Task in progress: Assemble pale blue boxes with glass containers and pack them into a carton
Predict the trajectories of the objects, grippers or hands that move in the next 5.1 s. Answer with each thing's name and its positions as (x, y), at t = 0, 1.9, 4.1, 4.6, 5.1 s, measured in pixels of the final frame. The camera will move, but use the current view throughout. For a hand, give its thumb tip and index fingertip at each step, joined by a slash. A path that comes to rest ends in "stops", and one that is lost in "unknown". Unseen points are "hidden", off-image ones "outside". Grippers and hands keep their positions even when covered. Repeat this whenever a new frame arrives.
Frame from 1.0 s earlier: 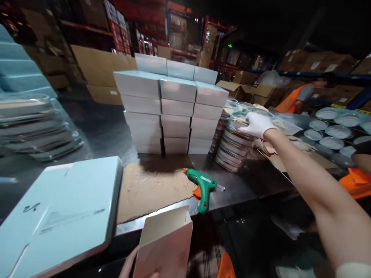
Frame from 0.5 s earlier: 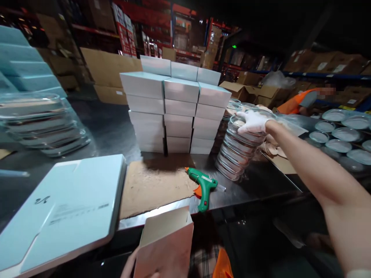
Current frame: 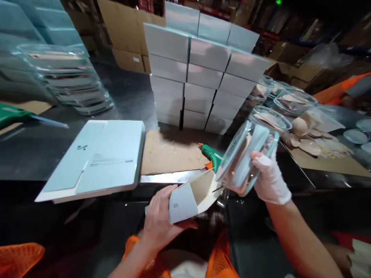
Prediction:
green hot glue gun: (212, 156) (212, 156) (225, 180) (212, 158) (215, 159)
pale blue box: (193, 198) (187, 201) (176, 204) (177, 208) (180, 213)
left hand: (193, 220)/(174, 188) (167, 217)/(165, 191) (165, 195)/(165, 192) (162, 195)/(163, 192) (161, 195)/(156, 182)
right hand: (250, 146)/(262, 129) (203, 196)/(207, 182) (216, 188)/(216, 187) (214, 163)/(215, 166) (205, 194)/(190, 185)

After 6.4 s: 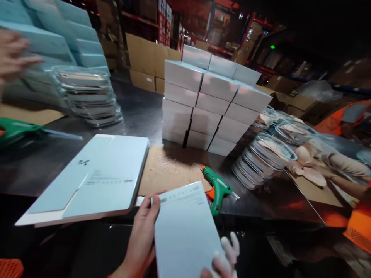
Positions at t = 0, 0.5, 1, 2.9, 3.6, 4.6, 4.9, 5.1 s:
pale blue box: hidden (279, 72) (257, 78) (245, 98) stops
pale blue box: (96, 174) (96, 174) (105, 173) (182, 231) (170, 224) (171, 234) stops

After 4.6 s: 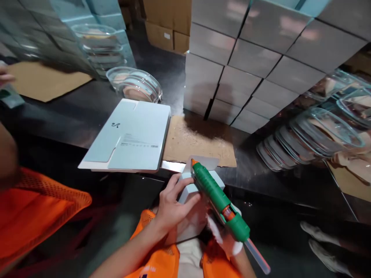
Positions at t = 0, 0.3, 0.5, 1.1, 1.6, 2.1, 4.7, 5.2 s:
pale blue box: (194, 197) (193, 196) (195, 199) (190, 206) (200, 223) (197, 211) (217, 212) (228, 220)
oval lidded glass container: (333, 130) (333, 130) (333, 130) (333, 130) (333, 130) (333, 130) (297, 176) (317, 180)
left hand: (196, 190)/(194, 182) (195, 191)/(192, 182) (192, 191)/(191, 182) (184, 192)/(181, 183) (186, 195)/(177, 178) (185, 188)/(184, 187) (213, 235)/(199, 189) (210, 229)/(205, 184)

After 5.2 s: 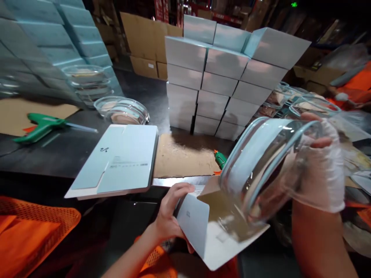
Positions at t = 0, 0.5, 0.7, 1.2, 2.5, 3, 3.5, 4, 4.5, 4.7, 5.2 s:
green hot glue gun: (221, 160) (221, 160) (221, 160) (225, 167) (208, 207) (217, 180) (222, 162) (222, 166) stops
pale blue box: (214, 220) (197, 182) (195, 186) (196, 185) (190, 196) (186, 203) (190, 207) (191, 212) (197, 194) (211, 151) (233, 39)
pale blue box: (118, 159) (118, 159) (118, 159) (118, 159) (118, 159) (118, 159) (118, 159) (118, 159) (118, 159) (118, 159) (128, 160)
oval lidded glass container: (267, 168) (193, 187) (195, 189) hidden hidden hidden hidden hidden hidden hidden hidden
left hand: (201, 233)/(191, 190) (176, 206)/(175, 182) (177, 214)/(178, 195) (180, 216)/(179, 190) (187, 200)/(184, 194) (180, 200)/(175, 194) (182, 203)/(174, 196) (185, 199)/(180, 201) (171, 162)/(172, 161) (150, 164)/(146, 142) (121, 144)/(110, 150)
right hand: (316, 136)/(301, 121) (238, 193)/(240, 169) (222, 201)/(212, 184) (226, 176)/(227, 184) (204, 211)/(206, 216) unknown

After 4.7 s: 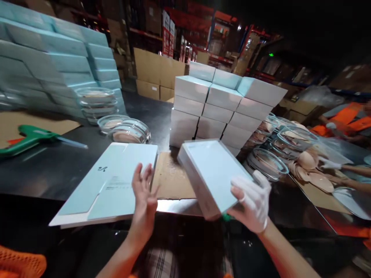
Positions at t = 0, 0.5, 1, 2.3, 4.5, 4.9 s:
green hot glue gun: (227, 216) (227, 216) (227, 216) (227, 216) hidden (221, 189)
pale blue box: (213, 176) (228, 83) (230, 88) stops
pale blue box: (111, 181) (124, 181) (165, 241) (190, 234) (181, 240) (182, 247)
left hand: (154, 188)/(148, 164) (119, 163)/(106, 170) (160, 229)/(163, 216) (176, 271)/(172, 242) (174, 232)/(171, 220) (171, 233)/(168, 221)
right hand: (221, 199)/(222, 193) (225, 85)/(237, 66) (213, 212)/(208, 203) (210, 240)/(201, 226) unknown

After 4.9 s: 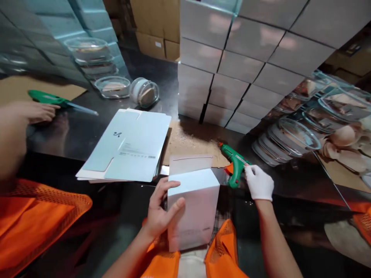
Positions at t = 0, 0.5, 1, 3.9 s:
pale blue box: (193, 206) (196, 216) (194, 205) (210, 171)
oval lidded glass container: (297, 136) (297, 136) (297, 136) (205, 176)
left hand: (182, 195)/(180, 185) (182, 196)/(176, 181) (172, 188)/(167, 185) unknown
right hand: (238, 161)/(237, 168) (231, 202)/(209, 184) (228, 215)/(224, 182) (237, 192)/(234, 165)

